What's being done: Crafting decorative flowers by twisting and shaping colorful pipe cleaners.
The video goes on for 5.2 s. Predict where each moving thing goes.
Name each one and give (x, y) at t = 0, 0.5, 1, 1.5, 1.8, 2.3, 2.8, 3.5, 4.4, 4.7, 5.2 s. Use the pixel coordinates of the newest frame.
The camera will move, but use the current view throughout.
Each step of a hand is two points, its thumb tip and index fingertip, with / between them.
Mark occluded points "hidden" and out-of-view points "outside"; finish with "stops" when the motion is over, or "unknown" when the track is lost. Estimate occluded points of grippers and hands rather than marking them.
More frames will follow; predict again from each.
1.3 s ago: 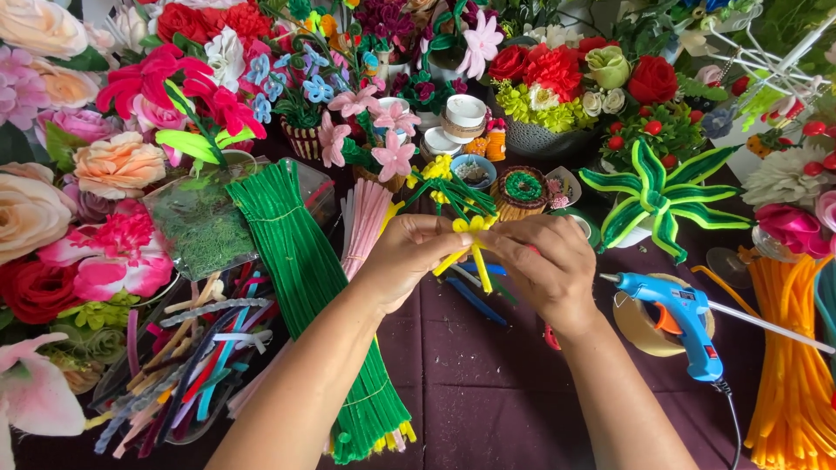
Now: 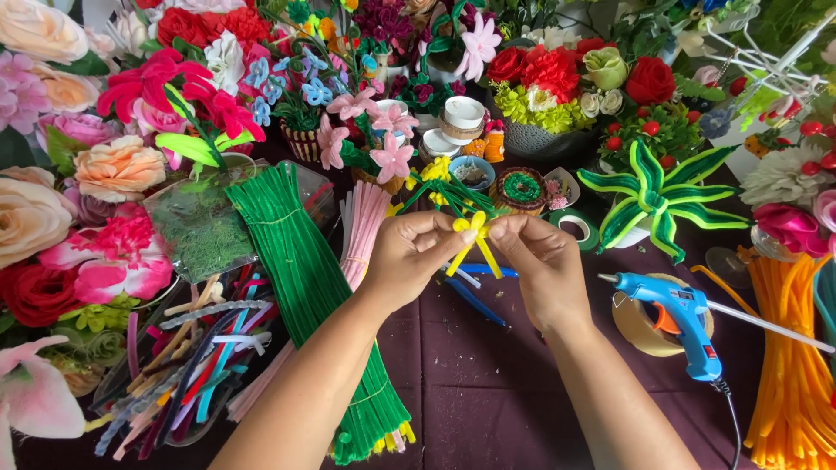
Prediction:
left hand: (472, 235)/(472, 244) (475, 239)/(473, 243) (475, 240)/(472, 242) (472, 238)/(470, 229) (469, 228)/(468, 221) (466, 230)/(467, 231) (467, 233)/(470, 232) (479, 237)/(483, 227) (473, 237)/(475, 232) (475, 245)/(475, 242) (462, 230)/(459, 232)
right hand: (489, 226)/(489, 240) (489, 222)/(491, 237) (485, 226)/(483, 237) (489, 227)/(483, 230) (481, 235)/(480, 232) (494, 252)/(477, 238) (484, 248)/(480, 243) (480, 236)/(486, 237) (478, 240)/(490, 232) (486, 244)/(482, 244) (492, 233)/(499, 206)

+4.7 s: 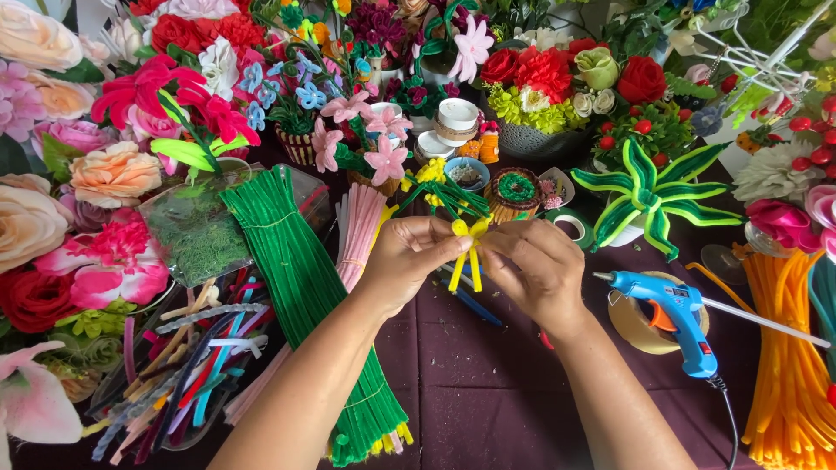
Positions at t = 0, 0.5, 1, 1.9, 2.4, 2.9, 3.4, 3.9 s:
left hand: (470, 245)/(469, 242) (456, 230)/(454, 233) (462, 249)/(465, 247) (472, 241)/(471, 239) (468, 239)/(468, 229) (472, 247)/(471, 233) (466, 235)/(463, 224) (464, 231)/(464, 219)
right hand: (480, 244)/(477, 244) (486, 233)/(492, 206) (493, 251)/(475, 256) (480, 231)/(482, 243) (482, 232)/(479, 237) (481, 231)/(475, 241) (479, 233)/(492, 214) (487, 230)/(494, 233)

